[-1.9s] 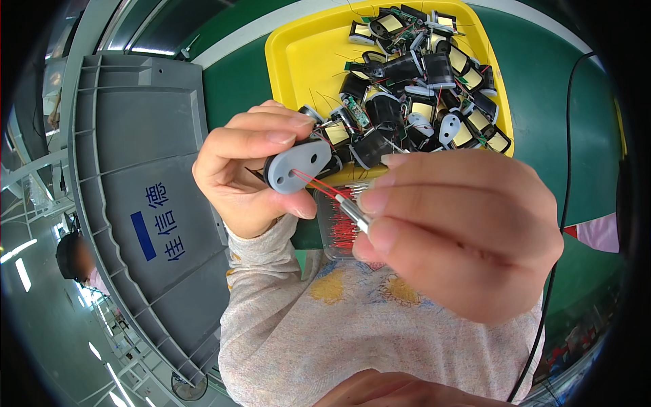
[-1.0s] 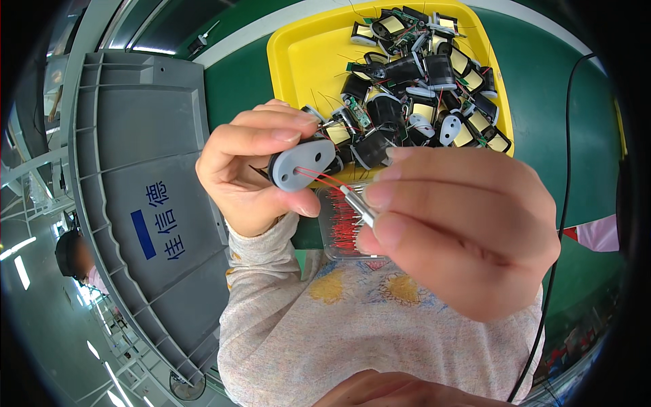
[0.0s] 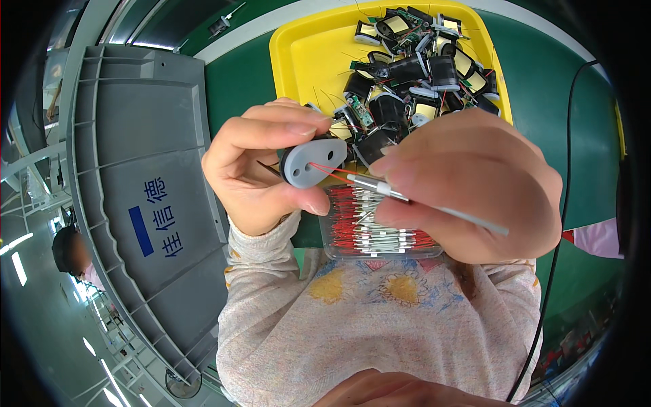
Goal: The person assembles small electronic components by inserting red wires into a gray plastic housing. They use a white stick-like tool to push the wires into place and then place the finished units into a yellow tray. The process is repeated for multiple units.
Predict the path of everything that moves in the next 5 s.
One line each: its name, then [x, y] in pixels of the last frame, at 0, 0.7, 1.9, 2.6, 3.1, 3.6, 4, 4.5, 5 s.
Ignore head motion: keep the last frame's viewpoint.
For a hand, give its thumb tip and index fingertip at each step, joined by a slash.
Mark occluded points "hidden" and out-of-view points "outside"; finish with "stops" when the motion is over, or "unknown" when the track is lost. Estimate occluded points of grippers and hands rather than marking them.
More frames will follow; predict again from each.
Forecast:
black housing with gray oval cap: hidden [312, 163] [307, 159] [309, 161] [307, 165] [298, 162] [300, 164] [302, 166] hidden
white stick with red wires: [392, 193] [401, 189] [372, 187] [367, 199] [365, 207] [357, 208] [352, 207] [365, 205] [362, 210]
right hand: [379, 208]/[396, 174] [383, 207]/[404, 163] [376, 213]/[394, 193] [376, 223]/[388, 207] [375, 227]/[389, 216] [351, 232]/[382, 220] [357, 231]/[386, 212] [371, 231]/[393, 203] [359, 233]/[394, 220]

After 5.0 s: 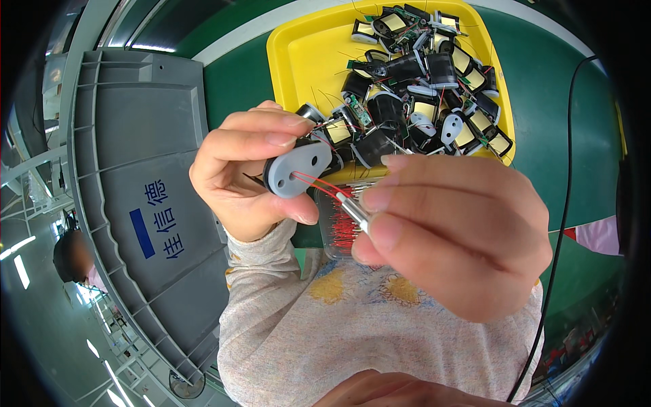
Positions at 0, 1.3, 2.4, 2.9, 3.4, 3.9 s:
black housing with gray oval cap: hidden [309, 174] [317, 149] [320, 91] [304, 103] [294, 7]
white stick with red wires: [355, 213] [341, 171] [343, 140] [321, 41] [306, 38] outside
right hand: [353, 236]/[385, 223] [376, 161]/[369, 150] [373, 140]/[371, 129] [373, 46]/[354, 44] [308, 82]/[314, 70] [487, 15]/outside

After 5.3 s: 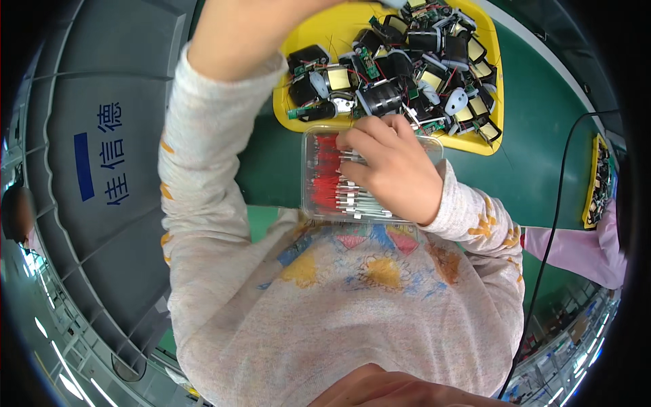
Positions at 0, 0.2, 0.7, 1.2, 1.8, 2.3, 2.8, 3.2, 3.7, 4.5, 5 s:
black housing with gray oval cap: [391, 3] outside outside [353, 71] [352, 35] [373, 41] [372, 40] [363, 32] [361, 31] [362, 34] [358, 29]
white stick with red wires: hidden hidden [445, 10] [385, 25] [519, 25] [492, 44] [490, 46] [486, 76] [475, 80] [459, 73] [442, 60]
left hand: outside outside outside [371, 118]/[364, 61] [366, 97]/[375, 31] [363, 118]/[364, 13] [363, 111]/[365, 20] [362, 110]/[351, 13] [357, 111]/[342, 14] [368, 97]/[347, 17] [371, 87]/[341, 13]
right hand: [367, 180]/[357, 171] [378, 178]/[375, 168] [461, 22]/[444, 0] [422, 53]/[413, 28] [520, 25]/[529, 15] [486, 53]/[506, 34] [481, 55]/[512, 39] [446, 89]/[510, 59] [443, 96]/[506, 59] [436, 93]/[494, 54] [419, 81]/[493, 56]

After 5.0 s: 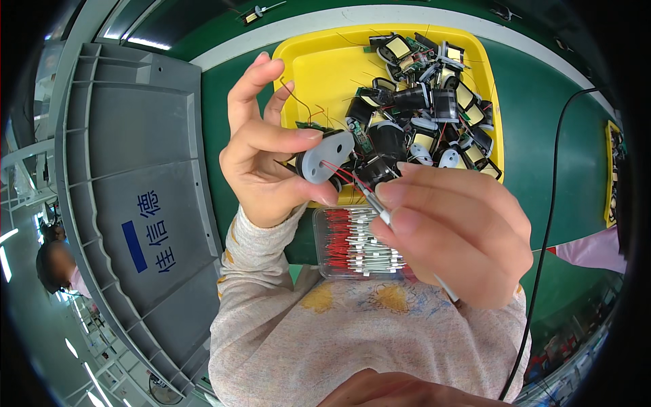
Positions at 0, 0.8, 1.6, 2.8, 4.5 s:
white stick with red wires: [380, 209] [378, 212] [377, 211] [371, 201] [367, 204]
right hand: [371, 214]/[417, 212] [371, 216]/[411, 213] [374, 220]/[403, 212] [367, 215]/[394, 205] [365, 217]/[391, 204]

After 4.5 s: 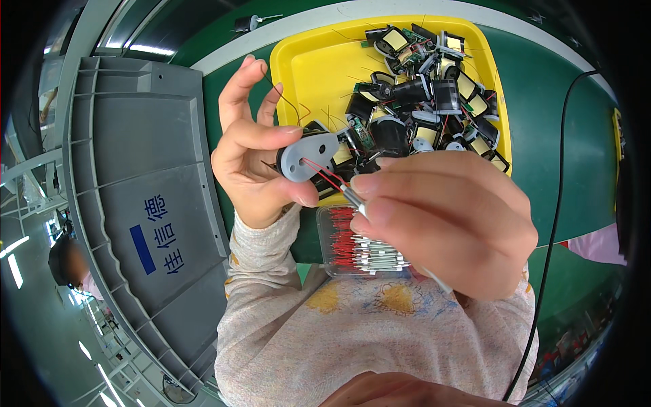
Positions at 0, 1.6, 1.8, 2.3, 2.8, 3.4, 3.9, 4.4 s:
black housing with gray oval cap: hidden [314, 156] [314, 158] [306, 156] [309, 159] [307, 163] [323, 169] [317, 162]
white stick with red wires: [358, 203] [381, 183] [375, 183] [361, 195] [358, 201] [353, 208] [343, 189] [351, 152]
right hand: [359, 216]/[380, 203] [385, 192]/[404, 170] [383, 193]/[399, 166] [364, 211]/[386, 195] [358, 215]/[389, 197] [360, 231]/[383, 210] [357, 204]/[365, 185] [379, 156]/[372, 135]

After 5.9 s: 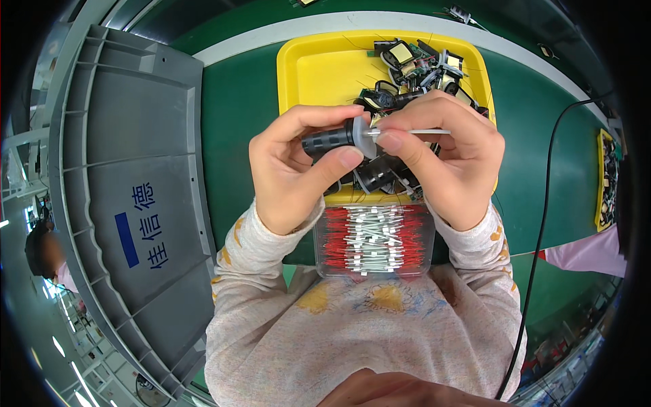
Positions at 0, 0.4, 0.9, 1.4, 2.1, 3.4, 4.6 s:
black housing with gray oval cap: [343, 139] [349, 126] [345, 121] [354, 143] [361, 135] [378, 144] [374, 161]
white stick with red wires: [405, 131] [397, 105] [340, 69] [297, 123] [320, 84] [328, 113] [331, 129]
left hand: [360, 159]/[351, 111] [357, 140]/[341, 90] [362, 151]/[311, 105] [322, 133]/[322, 117] [328, 136]/[317, 121] [346, 148]/[352, 126] [345, 163]/[354, 133]
right hand: [386, 142]/[391, 129] [389, 120]/[394, 81] [360, 136]/[356, 98] [370, 131]/[359, 104] [374, 131]/[350, 99] [378, 161]/[375, 108] [379, 178]/[384, 121]

